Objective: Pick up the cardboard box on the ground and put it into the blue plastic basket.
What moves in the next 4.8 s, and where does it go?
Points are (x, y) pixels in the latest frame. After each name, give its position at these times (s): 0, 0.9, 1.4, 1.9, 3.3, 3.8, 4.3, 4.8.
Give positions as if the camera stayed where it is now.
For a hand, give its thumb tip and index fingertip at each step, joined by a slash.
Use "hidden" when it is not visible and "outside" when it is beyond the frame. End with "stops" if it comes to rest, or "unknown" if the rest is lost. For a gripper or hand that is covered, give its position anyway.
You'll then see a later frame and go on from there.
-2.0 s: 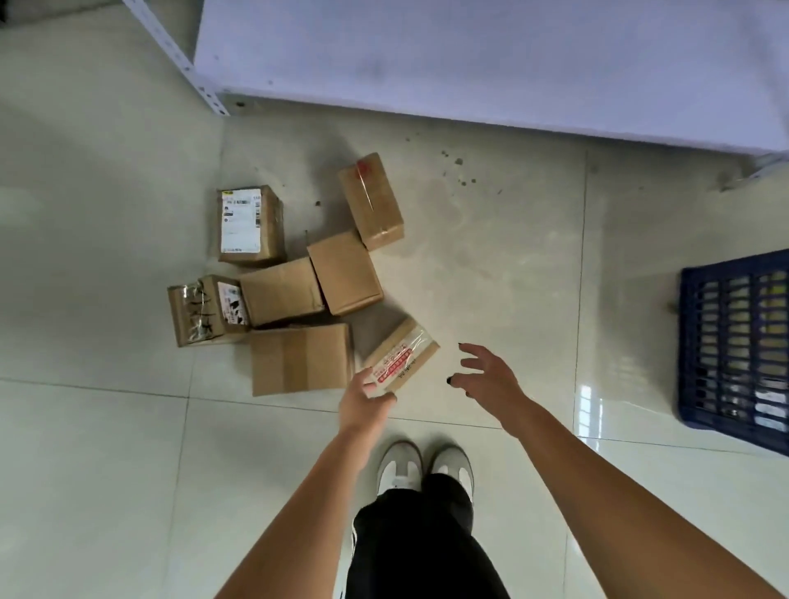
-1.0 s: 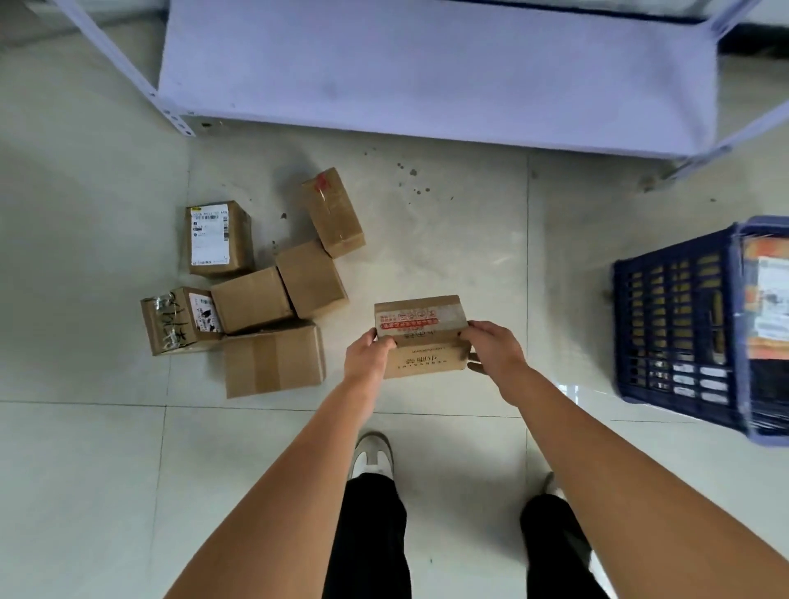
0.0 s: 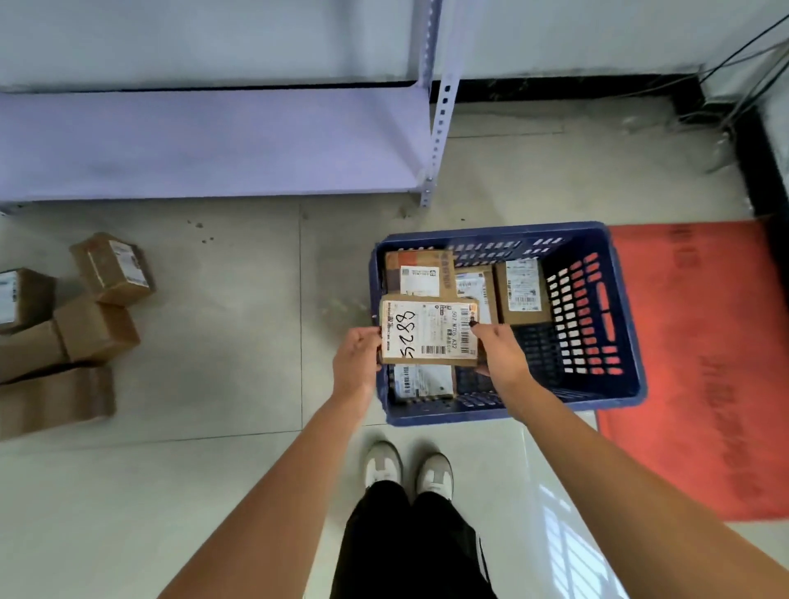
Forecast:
small cardboard box with red-print tape, marked 8825: (429, 330) (427, 377) stops
long cardboard box with blue-and-white label: (54, 400) (54, 400) (54, 400) (54, 400) (54, 400) (54, 400) (72, 406) (55, 397)
left hand: (376, 338)/(386, 334) (413, 386)/(404, 372) (416, 389)/(408, 373) (420, 382)/(402, 372) (112, 337)/(109, 315) outside (8, 425)/(10, 418) outside
right hand: (472, 325)/(473, 331) (445, 385)/(458, 377) (451, 385)/(462, 380) (446, 384)/(451, 387) (130, 334)/(171, 299) outside/(23, 355) (46, 410)/(90, 393) (24, 388)/(54, 387)

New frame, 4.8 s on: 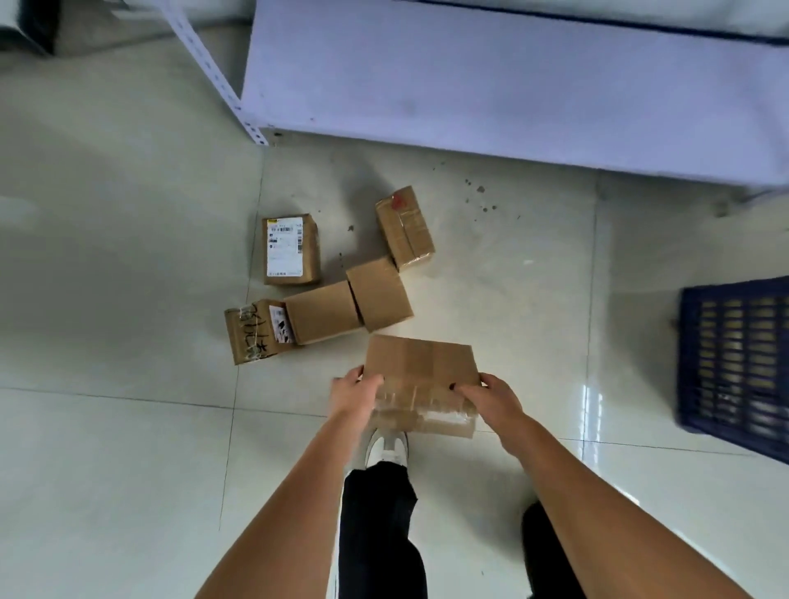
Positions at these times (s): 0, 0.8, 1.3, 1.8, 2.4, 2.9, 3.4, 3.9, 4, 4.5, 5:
long cardboard box with blue-and-white label: (420, 385) outside outside outside outside outside outside stops
left hand: (379, 373)/(372, 366) outside outside outside outside outside outside (788, 399)/(756, 356) (706, 407)/(684, 361) (511, 383)/(490, 343) (323, 343)/(313, 311)
right hand: (453, 387)/(458, 383) outside outside outside outside outside outside outside (777, 403)/(773, 355) (582, 384)/(590, 337) (366, 356)/(387, 319)

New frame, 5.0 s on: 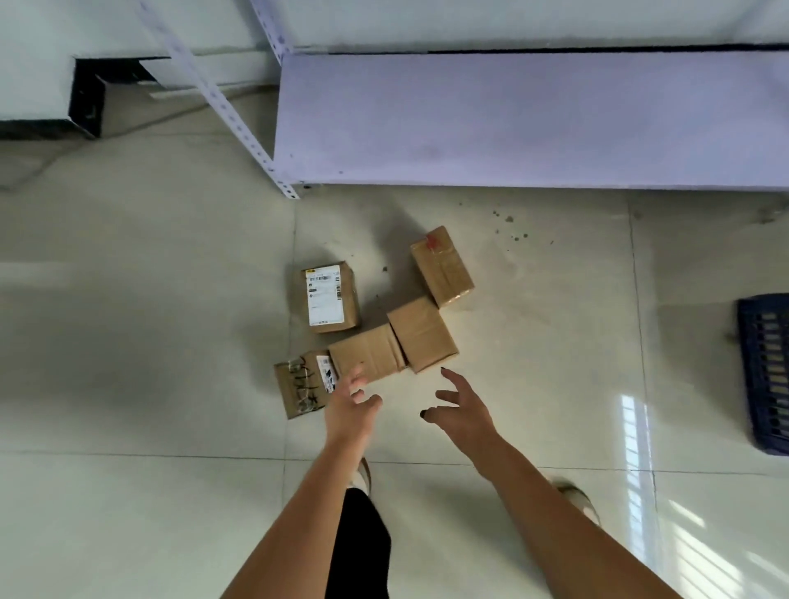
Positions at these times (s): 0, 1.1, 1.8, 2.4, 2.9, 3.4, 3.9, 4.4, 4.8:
cardboard box with black scribbles on tape and label: (306, 382) (277, 391) (388, 402) (578, 430) (679, 424) outside outside outside outside
left hand: (378, 399)/(364, 366) (294, 404)/(263, 396) (375, 402)/(368, 372) (638, 454)/(539, 390) (673, 441)/(669, 411) outside outside outside outside
right hand: (423, 411)/(438, 368) (296, 433)/(301, 391) (419, 434)/(411, 390) (623, 454)/(609, 411) (695, 440)/(695, 418) outside outside outside outside

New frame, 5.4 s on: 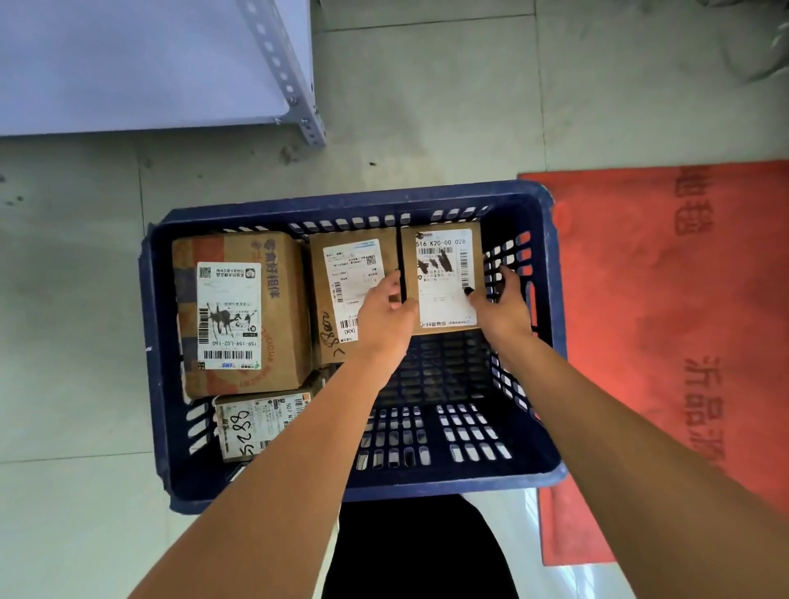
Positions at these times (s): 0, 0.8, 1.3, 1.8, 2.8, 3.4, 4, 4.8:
left hand: (415, 299)/(400, 267) (191, 349)/(168, 280) outside outside outside outside outside outside
right hand: (471, 289)/(501, 263) (208, 350)/(268, 293) outside outside outside outside outside outside/(11, 377)

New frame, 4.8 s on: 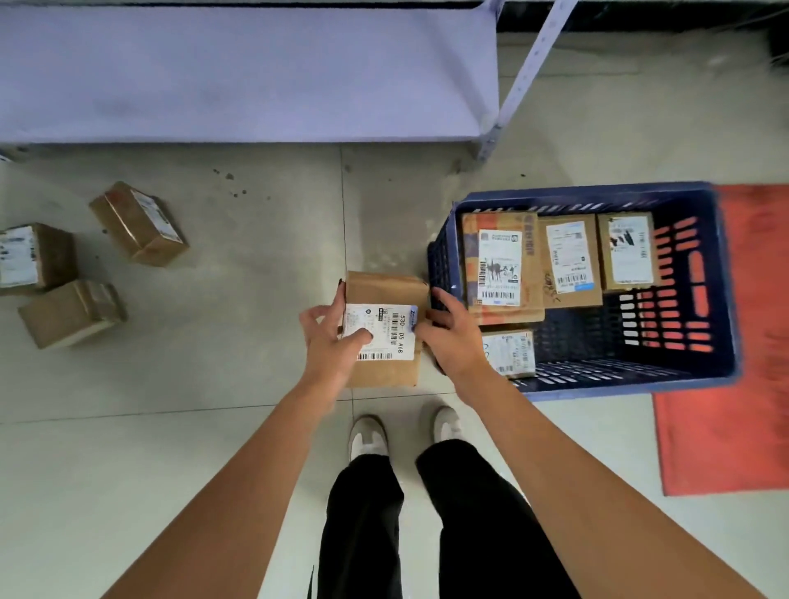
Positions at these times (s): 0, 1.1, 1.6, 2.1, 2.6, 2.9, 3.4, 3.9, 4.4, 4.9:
squarish cardboard box with orange-brown tape: (385, 330) (615, 349) (570, 336) (555, 335) stops
left hand: (365, 338)/(346, 287) (603, 355)/(582, 333) (569, 338)/(551, 332) (569, 338)/(549, 340) (578, 342)/(544, 324) (640, 355)/(598, 313) unknown
right hand: (412, 325)/(433, 287) (648, 367)/(647, 346) (593, 351)/(593, 339) (573, 352)/(573, 339) (598, 344)/(601, 319) (666, 357)/(661, 314) unknown

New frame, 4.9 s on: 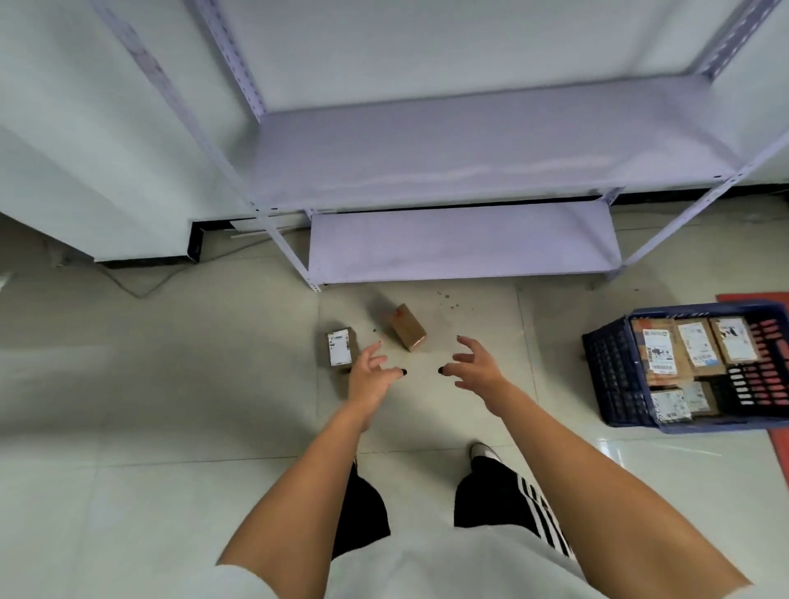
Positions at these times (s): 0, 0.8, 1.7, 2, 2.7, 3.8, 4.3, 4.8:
plain cardboard box with yellowish tape and white label: (365, 381) (365, 381) (370, 379) (386, 375) (586, 397) outside outside (766, 391)
left hand: (403, 372)/(383, 346) (341, 400)/(334, 388) (341, 395)/(341, 389) (339, 393)/(348, 399) (547, 419)/(567, 428) outside outside (779, 380)/(755, 372)
right hand: (439, 374)/(453, 342) (365, 394)/(373, 377) (371, 389)/(390, 373) (395, 386)/(415, 367) (672, 407)/(646, 412) outside outside outside/(788, 395)

